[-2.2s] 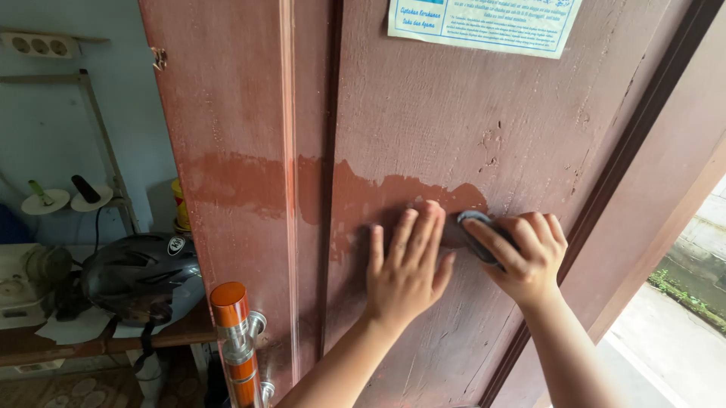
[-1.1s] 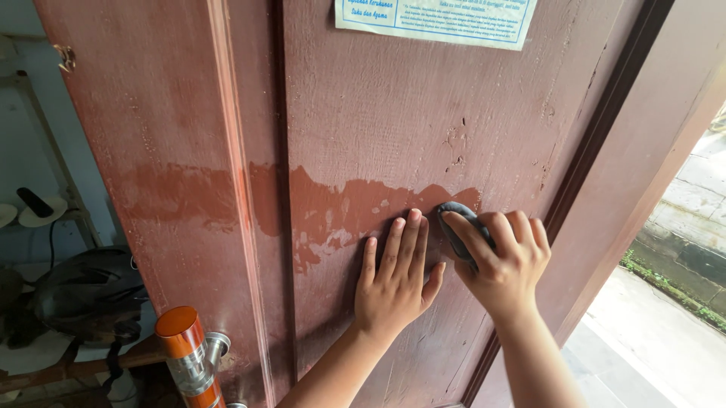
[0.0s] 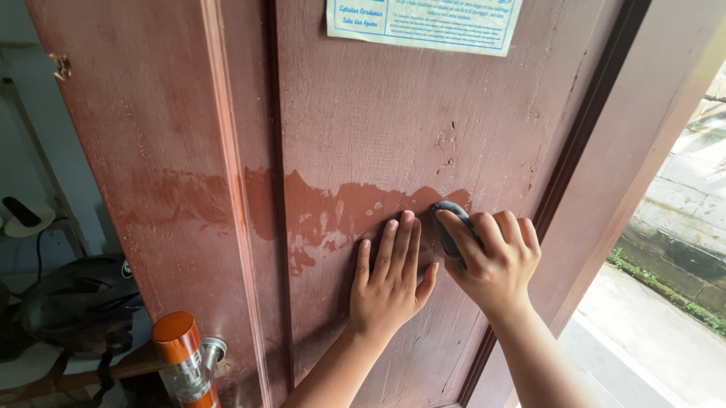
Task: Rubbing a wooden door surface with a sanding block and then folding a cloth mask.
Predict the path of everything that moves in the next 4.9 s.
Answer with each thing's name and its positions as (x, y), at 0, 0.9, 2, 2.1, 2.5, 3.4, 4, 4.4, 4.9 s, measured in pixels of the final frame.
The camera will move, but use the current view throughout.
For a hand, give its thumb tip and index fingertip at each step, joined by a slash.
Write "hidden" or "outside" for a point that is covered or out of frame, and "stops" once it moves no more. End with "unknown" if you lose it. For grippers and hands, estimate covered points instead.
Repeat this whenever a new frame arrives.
folded dark gray cloth: (451, 227) (483, 238) (459, 237) (460, 236) (476, 227) (451, 240) (445, 238) (448, 222) (456, 225)
left hand: (432, 262)/(413, 219) (434, 256)/(411, 214) (427, 259)/(414, 215) (426, 257)/(414, 214) (423, 249)/(426, 209) (417, 215)/(414, 173) (412, 218)/(408, 175) (416, 219)/(409, 174) (416, 227)/(413, 181)
right hand: (448, 234)/(443, 210) (470, 229)/(483, 210) (449, 245)/(453, 211) (455, 239)/(456, 208) (466, 220)/(474, 198) (441, 225)/(451, 208) (438, 234)/(443, 208) (445, 222)/(435, 199) (459, 231)/(447, 205)

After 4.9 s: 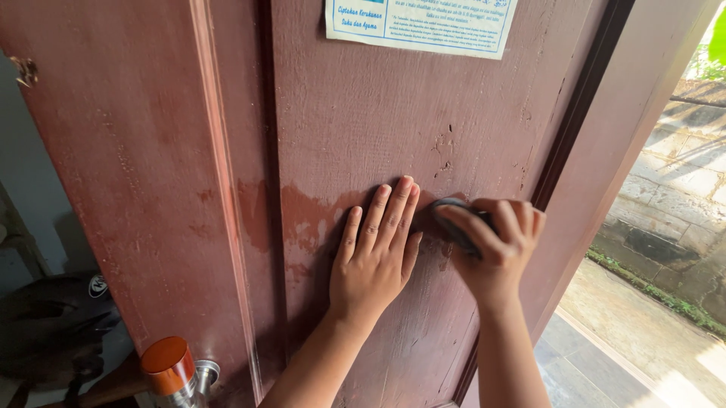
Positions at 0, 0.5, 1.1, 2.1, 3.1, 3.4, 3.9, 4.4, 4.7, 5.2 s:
folded dark gray cloth: (456, 226) (440, 236) (411, 248) (435, 227) (515, 222) (511, 222) (463, 221) (394, 233) (366, 235) (373, 240)
left hand: (417, 231)/(412, 184) (401, 249)/(376, 203) (397, 254)/(375, 210) (392, 253)/(372, 210) (396, 251)/(375, 208) (398, 253)/(376, 211) (363, 264)/(348, 225) (329, 276)/(301, 239) (311, 284)/(310, 237) (330, 277)/(316, 239)
right hand: (458, 232)/(447, 207) (440, 241)/(424, 217) (413, 255)/(398, 232) (429, 222)/(432, 196) (510, 200)/(518, 195) (506, 202)/(515, 197) (458, 202)/(469, 198) (387, 222)/(398, 206) (357, 236)/(371, 208) (365, 242)/(375, 207)

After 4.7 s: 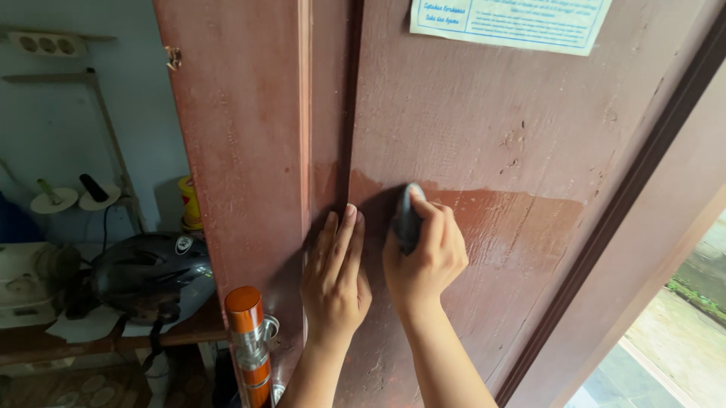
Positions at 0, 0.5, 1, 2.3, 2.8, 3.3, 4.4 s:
folded dark gray cloth: (408, 219) (414, 224) (474, 224) (574, 230) (578, 228) (579, 229) (592, 237)
left hand: (352, 258)/(356, 215) (370, 255)/(362, 218) (423, 250)/(427, 210) (493, 243)/(505, 204) (491, 242)/(503, 202) (492, 240)/(503, 202) (534, 250)/(563, 213)
right hand: (399, 219)/(416, 194) (406, 226)/(419, 194) (470, 215)/(482, 196) (568, 219)/(573, 206) (578, 214)/(579, 207) (577, 217)/(582, 202) (586, 224)/(605, 208)

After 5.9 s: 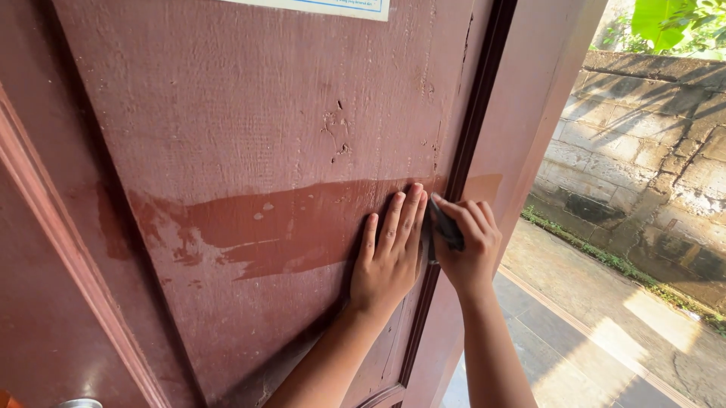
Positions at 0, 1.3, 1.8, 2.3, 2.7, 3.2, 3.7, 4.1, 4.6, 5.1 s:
folded dark gray cloth: (445, 226) (446, 221) (440, 221) (493, 220) (477, 210) (507, 197) (524, 191) (518, 198) (509, 218) (470, 223)
right hand: (440, 223)/(438, 196) (444, 211)/(449, 196) (437, 215)/(440, 197) (486, 204)/(490, 207) (473, 196)/(478, 195) (504, 180)/(509, 180) (529, 173)/(525, 184) (532, 174)/(521, 190) (518, 199)/(511, 210) (470, 212)/(478, 216)

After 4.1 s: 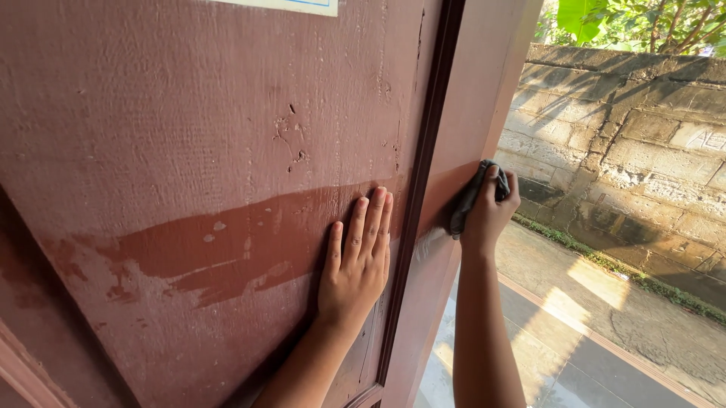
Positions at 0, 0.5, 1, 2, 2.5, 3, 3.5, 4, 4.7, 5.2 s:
folded dark gray cloth: (484, 190) (476, 210) (442, 219) (487, 191) (492, 188) (504, 192) (483, 187) (408, 199) (473, 181) (491, 179)
right hand: (496, 166)/(486, 182) (484, 191)/(477, 202) (441, 208)/(449, 211) (480, 174)/(485, 190) (480, 181)/(486, 181) (507, 168)/(508, 175) (487, 168)/(485, 181) (417, 185)/(424, 179) (469, 163)/(473, 169) (491, 164)/(491, 164)

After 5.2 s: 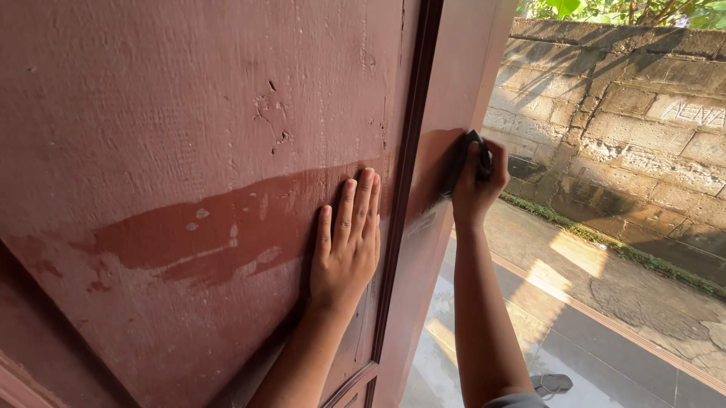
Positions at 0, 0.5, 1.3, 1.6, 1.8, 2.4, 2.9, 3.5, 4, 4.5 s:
folded dark gray cloth: (478, 158) (458, 211) (435, 213) (414, 219) (391, 222) (409, 248) (404, 240) stops
left hand: (373, 215)/(372, 176) (400, 267)/(394, 234) (376, 272)/(358, 243) (361, 275)/(356, 245) (359, 275)/(356, 243) (363, 272)/(359, 241) (362, 253)/(364, 216) (366, 248)/(366, 213) (364, 249)/(365, 215) (358, 250)/(364, 216)
right hand: (478, 142)/(477, 142) (458, 198)/(458, 203) (436, 202)/(435, 207) (412, 207)/(419, 203) (389, 216)/(395, 205) (394, 242)/(396, 230) (394, 227)/(398, 219) (389, 233)/(392, 225) (389, 233)/(392, 226) (388, 225)/(391, 218)

